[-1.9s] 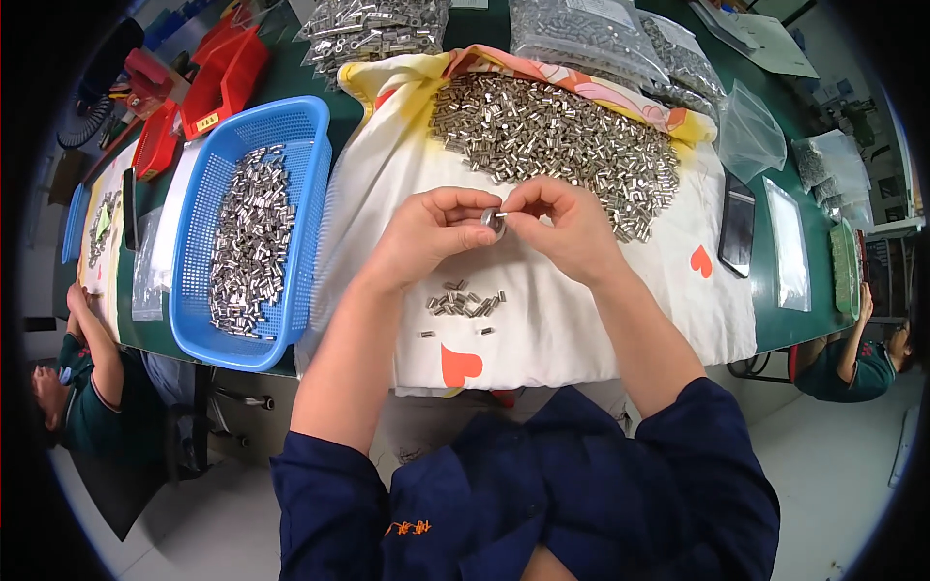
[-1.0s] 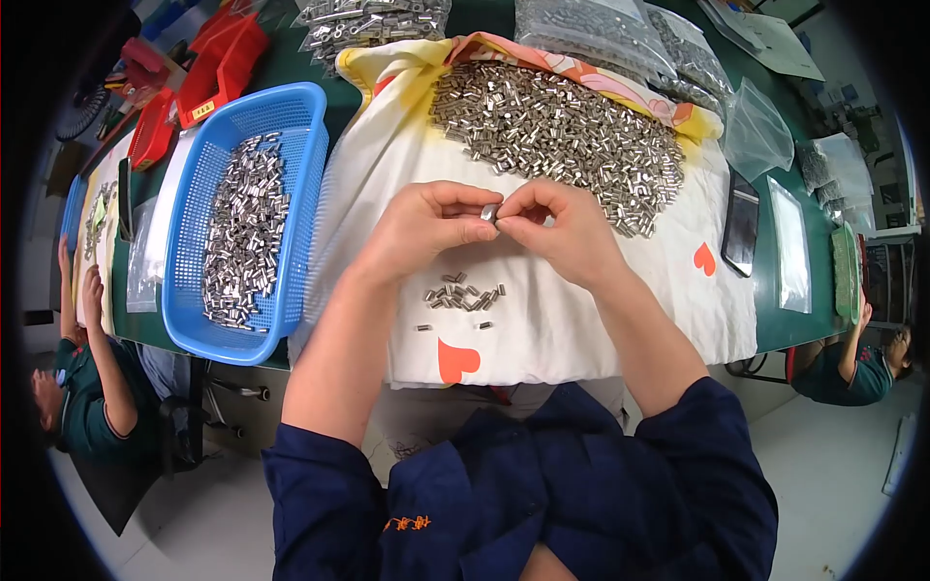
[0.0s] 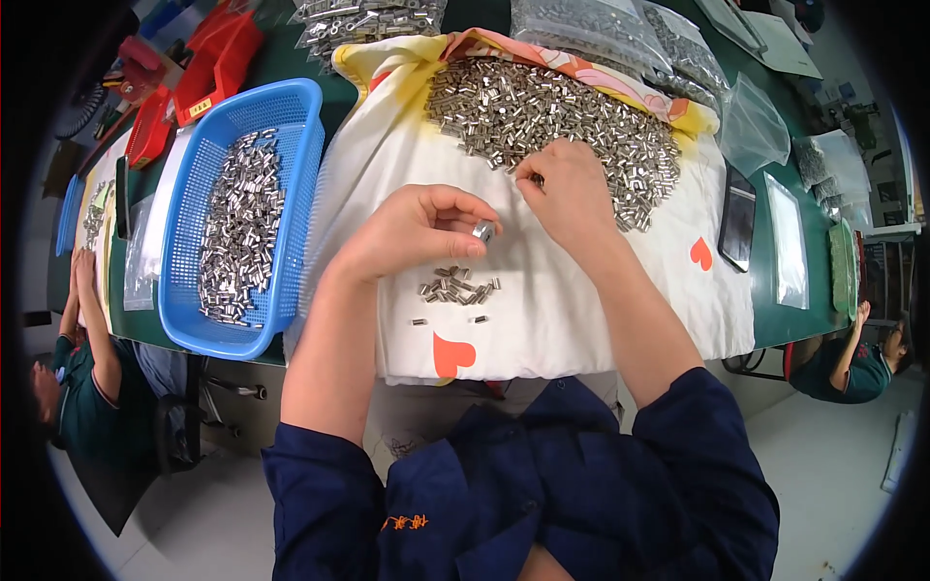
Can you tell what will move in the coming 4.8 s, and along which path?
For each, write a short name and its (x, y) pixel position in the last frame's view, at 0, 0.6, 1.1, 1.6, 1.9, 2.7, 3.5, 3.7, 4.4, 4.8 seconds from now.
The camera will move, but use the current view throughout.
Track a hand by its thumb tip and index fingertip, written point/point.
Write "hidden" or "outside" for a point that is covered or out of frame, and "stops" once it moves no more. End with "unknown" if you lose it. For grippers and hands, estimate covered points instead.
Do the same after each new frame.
round steel ring gauge: (484, 231) (476, 198) (476, 204) (483, 226) (477, 209) (483, 204) (486, 226) (482, 213) (478, 201) (476, 199)
small metal sleeve: hidden (486, 202) (485, 208) (472, 238) (463, 259) (463, 259) hidden hidden hidden hidden
small metal sleeve: hidden hidden hidden hidden hidden (490, 210) (486, 254) stops
left hand: (478, 256)/(494, 223) (475, 214)/(479, 183) (476, 220)/(480, 191) (478, 249)/(488, 214) (477, 227)/(484, 195) (481, 220)/(485, 191) (483, 244)/(490, 216) (480, 231)/(486, 201) (478, 217)/(482, 185) (477, 216)/(479, 187)
right hand: (529, 177)/(530, 176) (499, 209)/(497, 202) (498, 216)/(499, 206) (539, 195)/(547, 193) (528, 196)/(530, 190) (504, 218)/(507, 214) (535, 177)/(537, 175) (530, 180)/(535, 179) (505, 208)/(500, 201) (497, 212)/(500, 209)

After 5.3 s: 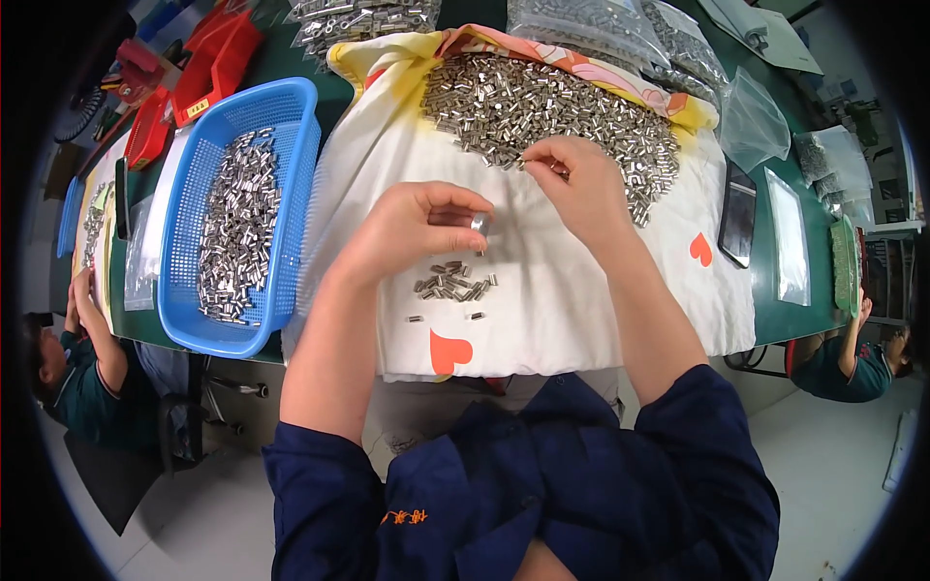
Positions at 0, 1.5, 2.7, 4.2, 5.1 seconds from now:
round steel ring gauge: (480, 224) (482, 216) (475, 196) (475, 200) (484, 227)
left hand: (478, 244)/(485, 212) (480, 229)/(484, 198) (479, 212)/(478, 185) (476, 214)/(477, 184) (482, 243)/(490, 212)
right hand: (525, 174)/(524, 167) (512, 200)/(511, 187) (496, 208)/(498, 204) (498, 206)/(493, 198) (545, 162)/(543, 154)

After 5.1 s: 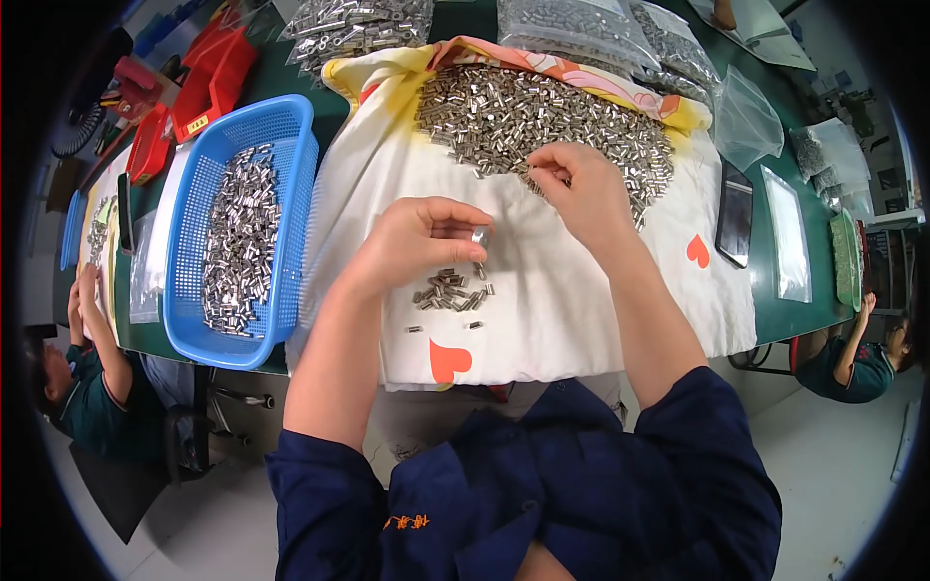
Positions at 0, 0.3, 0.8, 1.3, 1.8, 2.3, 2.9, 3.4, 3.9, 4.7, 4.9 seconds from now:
round steel ring gauge: (480, 237) (482, 233) (469, 207) (470, 205) (475, 221) (484, 236) (470, 208) (474, 223) (477, 227) (468, 204) (471, 207)
left hand: (478, 252)/(485, 221) (476, 253)/(486, 223) (469, 220)/(472, 190) (470, 221)/(472, 194) (476, 236)/(479, 206) (482, 255)/(489, 229) (471, 222)/(471, 192) (471, 237)/(477, 209) (476, 247)/(483, 220) (467, 216)/(468, 190) (471, 223)/(470, 198)
right hand: (538, 170)/(536, 162) (527, 183)/(525, 175) (493, 209)/(489, 204) (489, 216)/(489, 212) (499, 225)/(496, 209) (502, 203)/(495, 194) (488, 217)/(485, 210) (495, 215)/(494, 203) (501, 190)/(497, 182) (489, 212)/(484, 207) (489, 216)/(487, 211)

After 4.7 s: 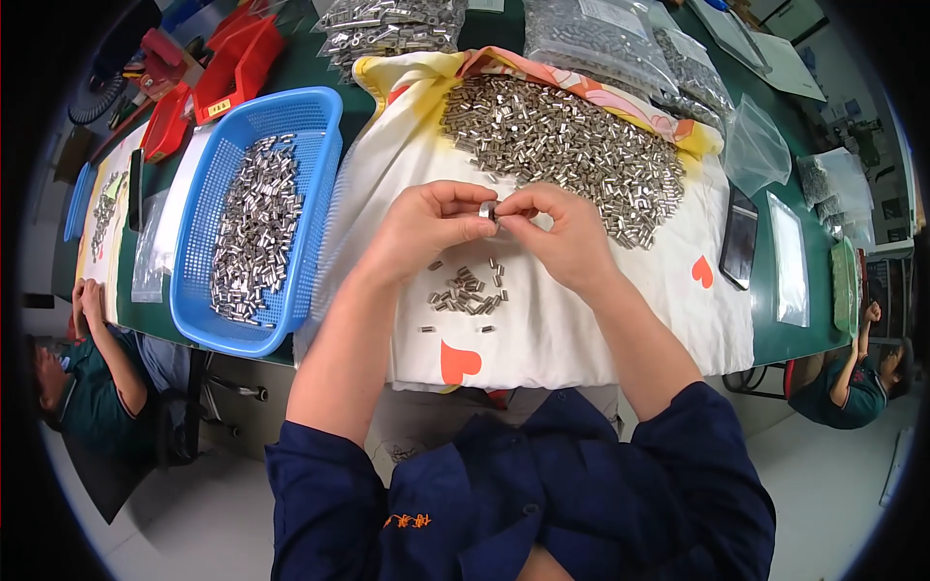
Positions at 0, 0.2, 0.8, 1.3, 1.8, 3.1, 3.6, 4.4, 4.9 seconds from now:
round steel ring gauge: (488, 211) (491, 214) (503, 245) (490, 221) (490, 213) (486, 211) (492, 217) (507, 279) (496, 258)
left hand: (487, 223)/(489, 197) (490, 230)/(490, 205) (502, 260)/(508, 235) (491, 240)/(498, 211) (491, 228)/(491, 202) (486, 225)/(488, 198) (490, 234)/(496, 208) (502, 300)/(511, 272) (496, 276)/(506, 253)
right hand: (510, 220)/(505, 215) (509, 223)/(508, 219) (540, 191)/(539, 182) (527, 193)/(528, 188) (508, 226)/(507, 219) (512, 219)/(504, 213) (508, 226)/(507, 217) (500, 182)/(501, 176) (513, 186)/(518, 187)

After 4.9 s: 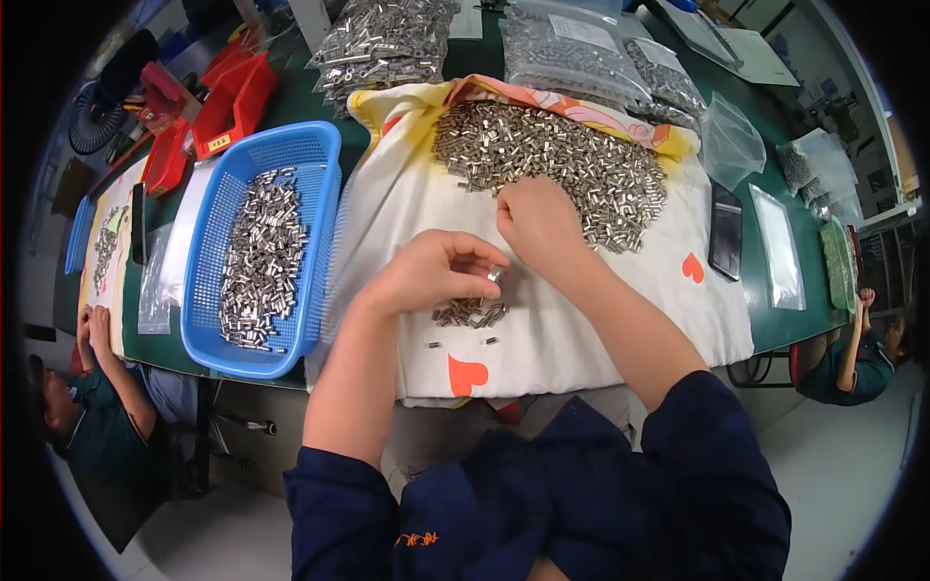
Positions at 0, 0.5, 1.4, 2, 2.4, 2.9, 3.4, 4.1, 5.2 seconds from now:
round steel ring gauge: (496, 273) (484, 235) (502, 287) (481, 226) (478, 225) (494, 272) (499, 286) (483, 233) (483, 239)
left hand: (497, 291)/(505, 268) (483, 249)/(485, 221) (498, 302)/(507, 275) (479, 239)/(482, 215) (478, 238)/(479, 214) (493, 289)/(500, 263) (496, 306)/(506, 282) (484, 247)/(484, 221) (485, 252)/(488, 227)
right hand: (507, 205)/(511, 206) (505, 244)/(502, 234) (505, 196)/(504, 192) (502, 235)/(498, 228) (496, 237)/(498, 232) (515, 209)/(513, 198) (517, 186)/(520, 182) (502, 244)/(505, 238) (518, 223)/(512, 222)

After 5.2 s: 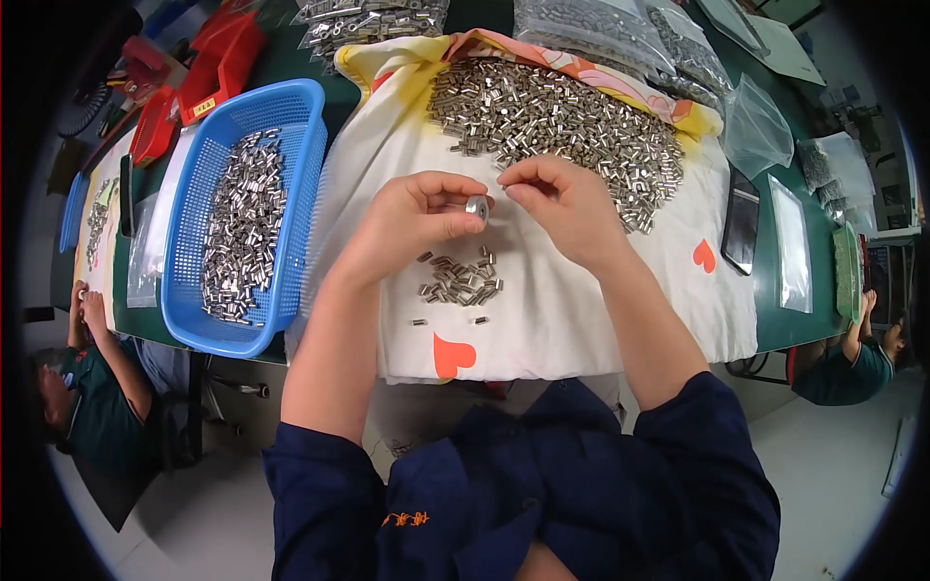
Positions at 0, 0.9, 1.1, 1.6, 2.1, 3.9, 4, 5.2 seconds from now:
round steel ring gauge: (477, 208) (477, 215) (487, 233) (483, 214) (481, 202) (476, 200) stops
left hand: (478, 222)/(483, 194) (480, 232)/(485, 202) (484, 254)/(493, 224) (481, 229)/(488, 201) (482, 220)/(485, 195) (478, 219)/(480, 189) (479, 220)/(480, 190) (474, 211)/(477, 181)
right hand: (517, 191)/(511, 190) (499, 221)/(499, 207) (521, 167)/(524, 162) (513, 198)/(511, 194) (501, 215)/(504, 211) (496, 212)/(495, 200) (497, 213)/(495, 202) (505, 198)/(503, 190)

